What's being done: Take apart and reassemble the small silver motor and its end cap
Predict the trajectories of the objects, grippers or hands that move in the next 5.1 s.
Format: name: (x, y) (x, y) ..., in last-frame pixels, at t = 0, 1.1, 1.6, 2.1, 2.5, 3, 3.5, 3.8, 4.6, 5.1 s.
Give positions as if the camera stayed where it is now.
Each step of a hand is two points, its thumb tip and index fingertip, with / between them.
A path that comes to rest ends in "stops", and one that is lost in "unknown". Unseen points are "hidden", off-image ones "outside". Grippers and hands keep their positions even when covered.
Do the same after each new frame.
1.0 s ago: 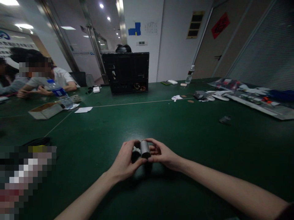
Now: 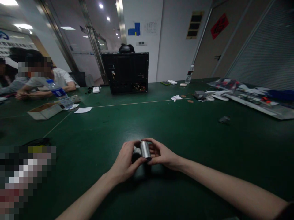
larger silver cylindrical motor: (146, 151) (147, 151) (146, 150) (145, 152) (145, 151) (145, 151) (143, 152) (142, 152) (145, 157) (145, 157)
left hand: (142, 158)/(142, 145) (146, 162)/(145, 149) (145, 157)/(144, 151) (146, 161)/(144, 152) (147, 160)/(143, 153) (145, 158)/(143, 156) (144, 159)/(144, 151) (143, 157)/(142, 151) (148, 167)/(148, 156) (147, 165)/(147, 156)
right hand: (150, 167)/(143, 142) (150, 160)/(146, 143) (150, 159)/(145, 145) (150, 156)/(145, 146) (149, 162)/(145, 147) (149, 161)/(145, 145) (148, 166)/(142, 148) (151, 158)/(141, 150) (148, 157)/(148, 155) (148, 156)/(147, 156)

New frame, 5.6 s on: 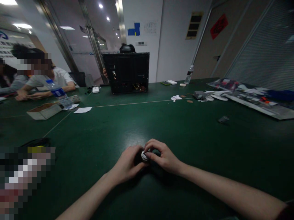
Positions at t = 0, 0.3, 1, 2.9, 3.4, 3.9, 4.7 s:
larger silver cylindrical motor: (144, 156) (145, 156) (141, 151) hidden (249, 127) stops
left hand: (146, 164)/(146, 156) (145, 164)/(148, 156) (141, 156)/(141, 149) (146, 170)/(142, 145) (146, 164)/(144, 151) stops

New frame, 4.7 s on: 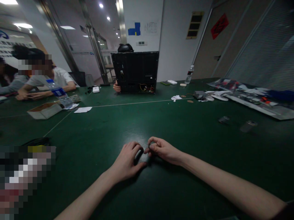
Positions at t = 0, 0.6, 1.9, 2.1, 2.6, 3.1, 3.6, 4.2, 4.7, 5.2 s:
smaller gray motor with vented end: (224, 120) (224, 120) (224, 120) (224, 120) (224, 120) (224, 120) (223, 118) (222, 116) (165, 126) (147, 156)

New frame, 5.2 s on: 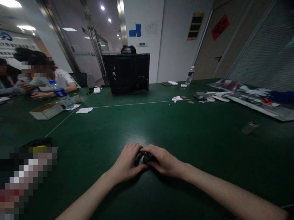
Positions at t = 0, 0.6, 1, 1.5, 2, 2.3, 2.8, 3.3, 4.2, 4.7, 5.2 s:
left hand: (147, 167)/(145, 154) (146, 164)/(147, 154) (144, 163)/(146, 155) (141, 163)/(146, 156) (140, 160)/(145, 154) (140, 160)/(146, 154) (142, 161)/(147, 155) (140, 163)/(147, 158) (143, 164)/(150, 158) (143, 164)/(149, 159) (143, 166)/(149, 160)
right hand: (150, 164)/(141, 153) (148, 162)/(146, 152) (151, 161)/(145, 152) (149, 163)/(146, 154) (151, 158)/(145, 151) (150, 154)/(146, 153) (151, 154)/(149, 155) (153, 156)/(151, 158) (151, 156)/(150, 158) stops

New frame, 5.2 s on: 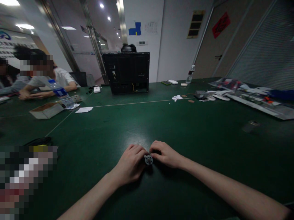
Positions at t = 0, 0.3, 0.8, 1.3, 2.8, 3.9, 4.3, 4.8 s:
smaller gray motor with vented end: (149, 159) (148, 160) (148, 159) (147, 154) (146, 154) (147, 154) (144, 152) (144, 152)
left hand: (143, 164)/(149, 159) (144, 165)/(149, 160) (142, 163)/(147, 158) (144, 161)/(147, 153) (146, 161)/(146, 150) (146, 159)/(146, 154) (145, 156)/(143, 152) (145, 156)/(143, 151)
right hand: (150, 156)/(151, 158) (150, 156)/(151, 158) (152, 154)/(149, 153) (151, 161)/(145, 150) (150, 158)/(147, 151) (151, 154)/(149, 152) (153, 153)/(150, 152) (150, 158)/(141, 147)

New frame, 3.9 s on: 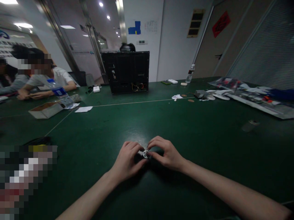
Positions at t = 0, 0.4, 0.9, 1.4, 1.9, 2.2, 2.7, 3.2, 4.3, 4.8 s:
smaller gray motor with vented end: (146, 154) (143, 152) (143, 152) (157, 131) (231, 118) stops
left hand: (146, 159)/(146, 154) (144, 156)/(143, 152) (144, 156)/(143, 151) (145, 155)/(139, 141) (145, 158)/(140, 141) (145, 158)/(140, 142) (145, 159)/(142, 147) (144, 158)/(141, 155) stops
right hand: (150, 154)/(148, 152) (152, 153)/(150, 152) (149, 158)/(141, 147) (158, 134)/(156, 128) (228, 118)/(232, 114) (226, 120)/(232, 116) (169, 128)/(167, 126) (149, 155)/(147, 154) (148, 148)/(148, 149) (149, 156)/(147, 150)

